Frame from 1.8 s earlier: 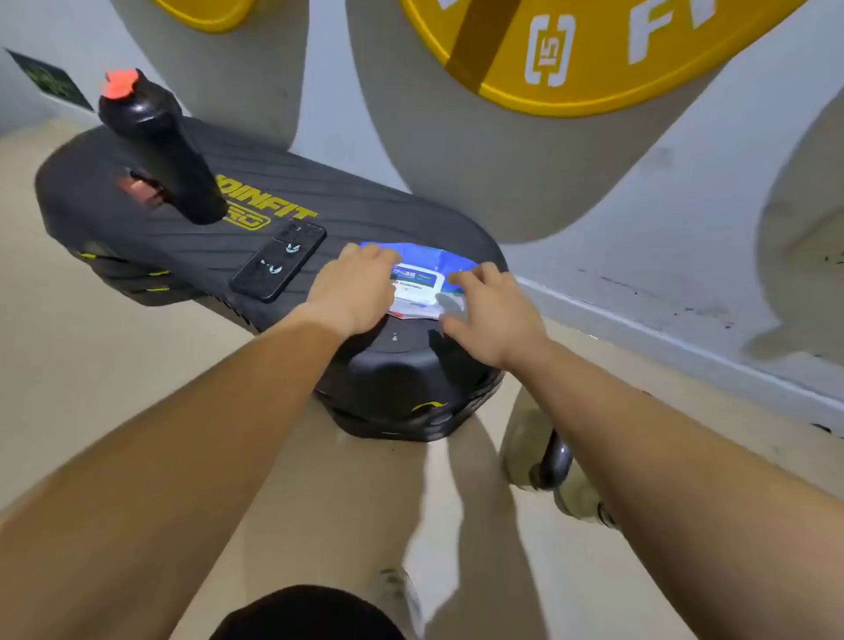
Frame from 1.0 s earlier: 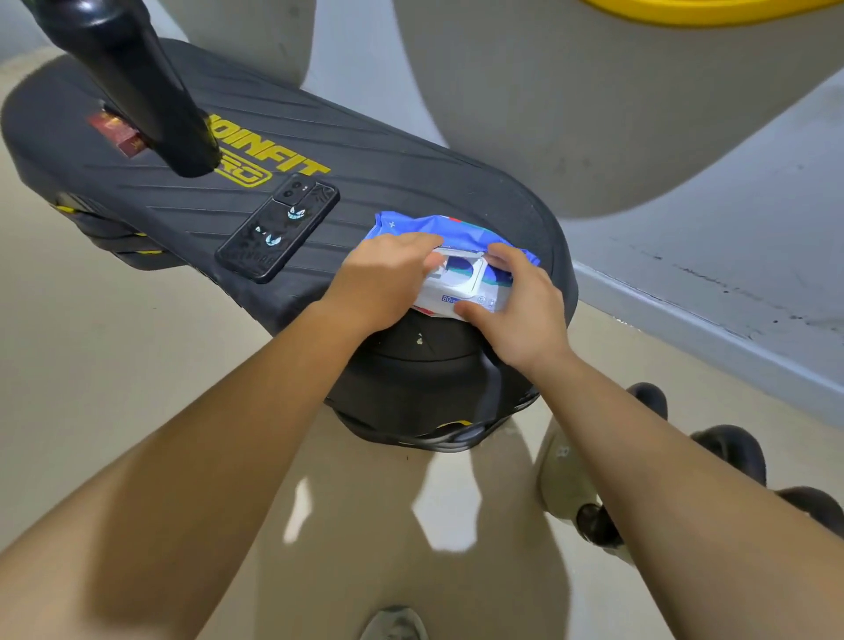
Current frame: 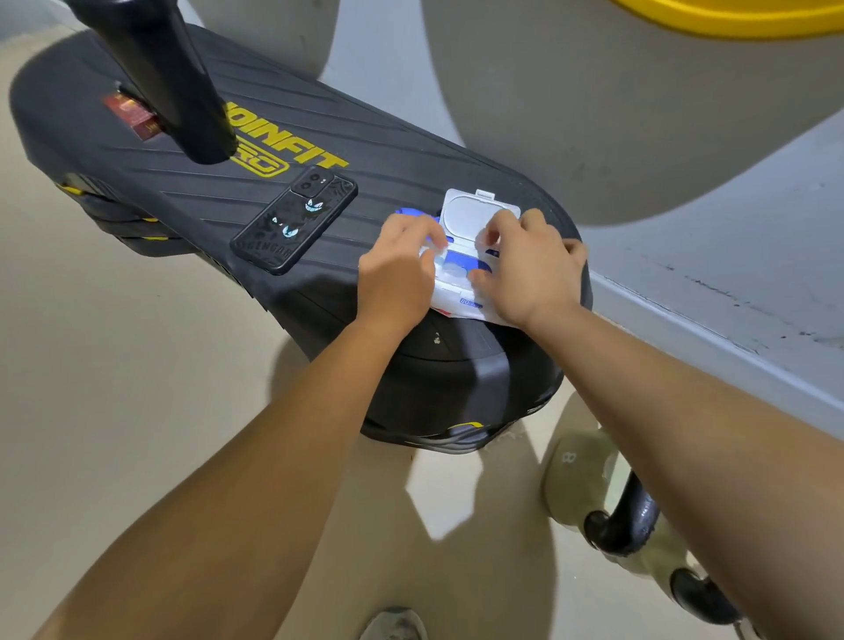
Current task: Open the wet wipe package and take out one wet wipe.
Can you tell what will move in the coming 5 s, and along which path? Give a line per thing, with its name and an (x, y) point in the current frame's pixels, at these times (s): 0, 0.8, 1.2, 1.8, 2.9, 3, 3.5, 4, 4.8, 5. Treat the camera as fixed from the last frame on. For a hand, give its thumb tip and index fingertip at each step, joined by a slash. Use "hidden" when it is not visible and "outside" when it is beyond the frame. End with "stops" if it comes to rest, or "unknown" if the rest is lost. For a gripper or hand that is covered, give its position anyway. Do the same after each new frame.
blue and white wet wipe package: (460, 268) (451, 271) (451, 272) (448, 273) (457, 268) (465, 272) (475, 265) (474, 258) (499, 257) (505, 251)
left hand: (422, 254)/(439, 246) (424, 268)/(444, 258) (449, 298)/(421, 238) (448, 298)/(418, 255) (467, 305)/(409, 246) (455, 284)/(415, 259) (427, 271)/(422, 271) (431, 265)/(431, 261) (490, 263)/(476, 240) (493, 251)/(475, 239)
right hand: (479, 266)/(488, 245) (467, 257)/(462, 263) (469, 269)/(449, 276) (457, 277)/(467, 287) (488, 300)/(485, 297) (496, 298)/(482, 272) (499, 255)/(491, 257) (500, 253)/(490, 254) (509, 221)/(507, 228) (523, 199)/(518, 201)

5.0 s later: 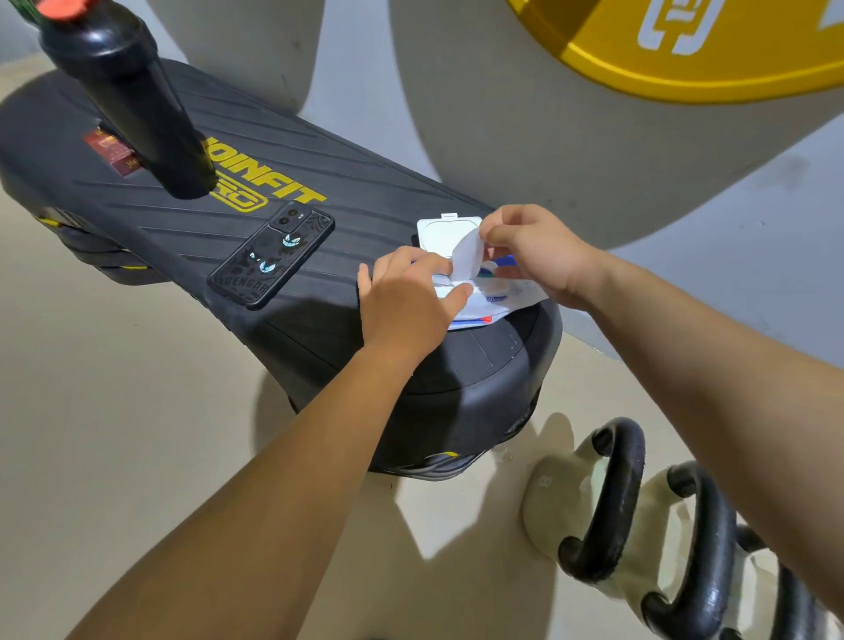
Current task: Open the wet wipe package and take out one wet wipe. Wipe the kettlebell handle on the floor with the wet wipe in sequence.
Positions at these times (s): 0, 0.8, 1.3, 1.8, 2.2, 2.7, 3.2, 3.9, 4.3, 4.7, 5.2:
white wet wipe: (466, 256) (475, 258) (528, 289) (527, 323) (515, 347) (512, 359) (562, 379) (703, 483) (634, 494) (631, 491) (638, 466)
left hand: (462, 286)/(446, 275) (441, 254)/(442, 242) (487, 270)/(494, 234) (451, 300)/(462, 278) (440, 297)/(466, 297) (452, 280)/(471, 249) (468, 317)/(470, 304) (659, 438)/(687, 415) (593, 441)/(619, 425) (618, 500)/(610, 483) (627, 479)/(623, 506)
right hand: (488, 239)/(482, 243) (524, 237)/(512, 240) (561, 227)/(558, 271) (520, 278)/(514, 277) (502, 311)/(463, 288) (498, 321)/(486, 303) (565, 331)/(557, 334) (739, 496)/(741, 429) (689, 524)/(678, 458) (657, 512)/(638, 488) (641, 484)/(616, 506)

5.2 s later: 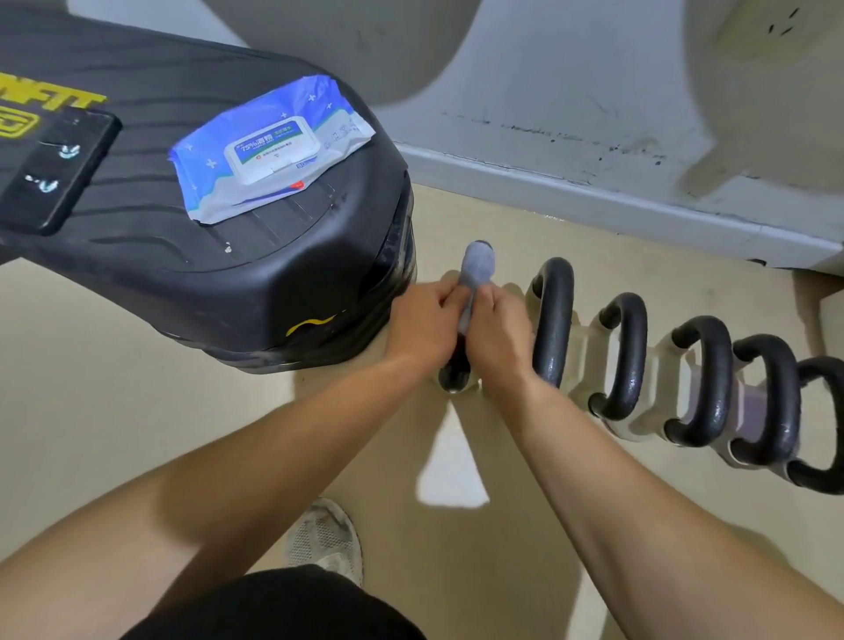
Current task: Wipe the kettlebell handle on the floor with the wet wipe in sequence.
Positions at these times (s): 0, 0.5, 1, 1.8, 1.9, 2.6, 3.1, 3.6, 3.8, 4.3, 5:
white wet wipe: (475, 274) (472, 275) (465, 327) (459, 344) (458, 343) (464, 341) stops
left hand: (466, 289)/(470, 315) (463, 284)/(464, 317) (449, 358)/(455, 335) (427, 344)/(424, 345) (434, 333)/(434, 332) (460, 326)/(469, 344) (438, 356)/(450, 363) (461, 397)/(443, 374) (445, 394)/(436, 390) (438, 369)/(438, 363) (436, 361)/(439, 358)
right hand: (483, 291)/(463, 317) (482, 272)/(458, 298) (466, 367)/(450, 356) (473, 395)/(468, 376) (470, 389)/(476, 348) (471, 361)/(470, 336) (477, 384)/(466, 383) (480, 395)/(473, 402) (461, 388)/(462, 383) (451, 389)/(454, 398) (474, 368)/(470, 364)

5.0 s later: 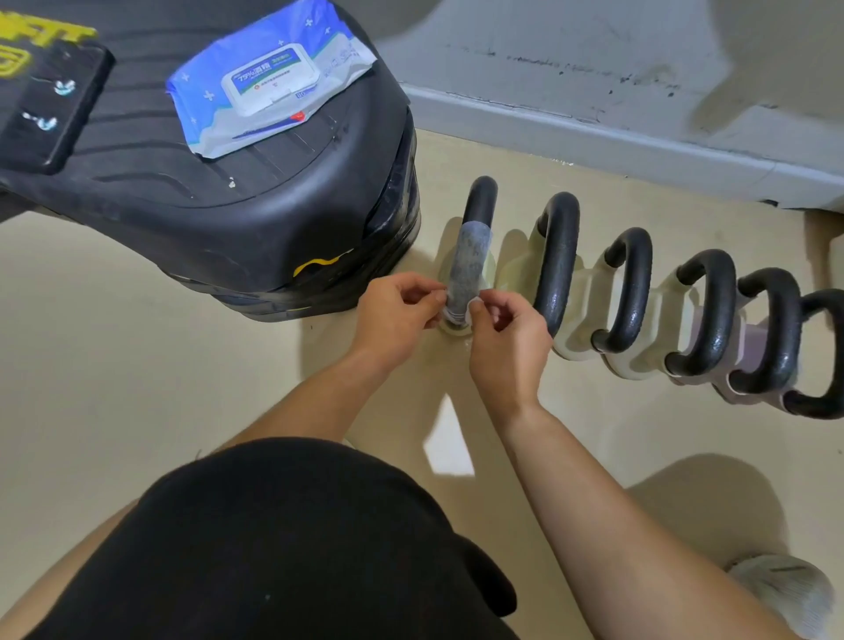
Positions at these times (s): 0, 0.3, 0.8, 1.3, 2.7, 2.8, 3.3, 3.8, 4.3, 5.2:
white wet wipe: (467, 269) (468, 252) (472, 230) (480, 190) (487, 177) (486, 190) (465, 306) (516, 266) (563, 242) (555, 262)
left hand: (441, 297)/(444, 293) (450, 256)/(454, 251) (461, 246)/(456, 247) (487, 181)/(480, 185) (473, 176)/(476, 170) (477, 185)/(479, 179) (459, 317)/(465, 309) (455, 280)/(468, 232) (528, 247)/(525, 228) (527, 263)/(541, 268)
right hand: (478, 302)/(475, 297) (492, 266)/(481, 265) (480, 248)/(477, 245) (492, 181)/(491, 192) (506, 177)/(487, 169) (501, 190)/(488, 185) (479, 284)/(467, 277) (537, 232)/(544, 218) (659, 239)/(640, 221) (572, 265)/(544, 257)

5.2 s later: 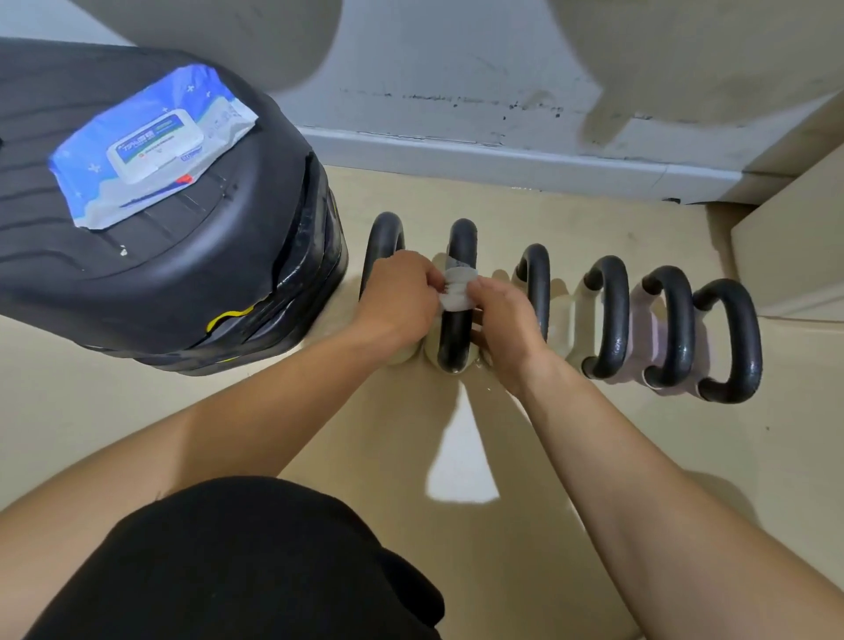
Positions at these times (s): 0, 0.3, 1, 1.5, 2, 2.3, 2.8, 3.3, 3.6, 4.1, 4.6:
white wet wipe: (456, 288) (458, 290) (457, 289) (459, 278) (458, 284) (460, 279) (465, 271) (459, 283) (466, 261) (448, 367) (449, 376)
left hand: (428, 292)/(444, 295) (435, 289)/(449, 300) (439, 270)/(443, 276) (450, 268)/(451, 274) (451, 286)/(447, 277) (449, 265)/(449, 267) (458, 247)/(461, 249) (454, 292)/(451, 279) (454, 252)/(459, 256) (439, 367)/(440, 362) (446, 371)/(437, 365)
right hand: (472, 289)/(448, 283) (467, 288)/(444, 284) (472, 286)/(452, 282) (475, 272)/(472, 271) (474, 284)/(475, 283) (481, 278)/(473, 283) (483, 254)/(472, 260) (466, 293)/(475, 286) (472, 255)/(476, 256) (457, 373)/(460, 375) (465, 377)/(464, 377)

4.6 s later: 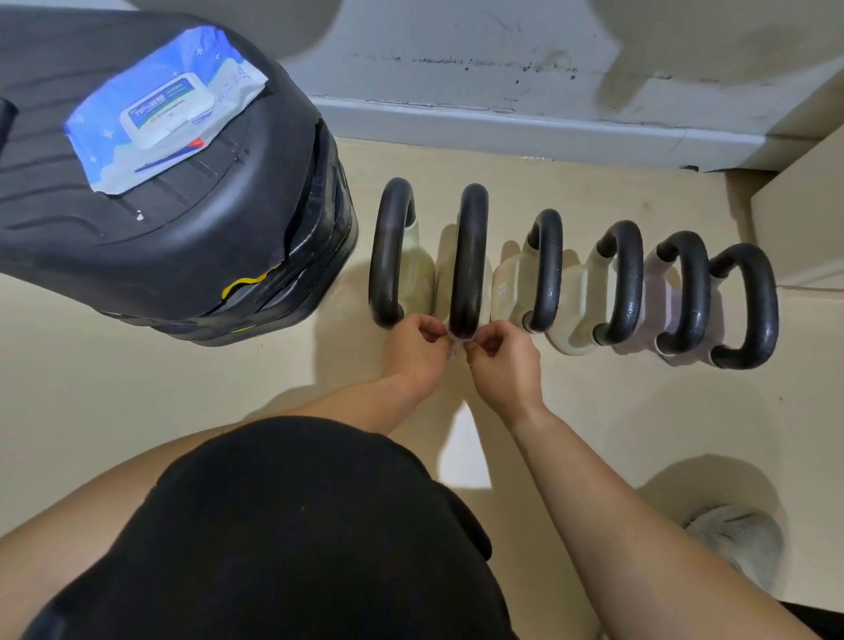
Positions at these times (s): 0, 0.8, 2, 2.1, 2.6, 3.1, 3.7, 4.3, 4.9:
white wet wipe: (459, 342) (476, 219) (484, 200) (479, 193) (469, 250) (468, 334) (549, 334) (577, 277) (569, 266)
left hand: (457, 337)/(448, 331) (458, 195)/(470, 195) (461, 184)/(474, 188) (466, 181)/(472, 173) (469, 235)/(476, 224) (455, 343)/(457, 331) (536, 348)/(541, 347) (584, 233)/(584, 233) (551, 280)/(566, 260)
right hand: (475, 343)/(474, 343) (486, 205)/(487, 209) (494, 202)/(476, 197) (496, 192)/(479, 187) (476, 227)/(478, 224) (482, 343)/(470, 346) (594, 311)/(587, 312) (604, 264)/(600, 247) (613, 249)/(608, 227)

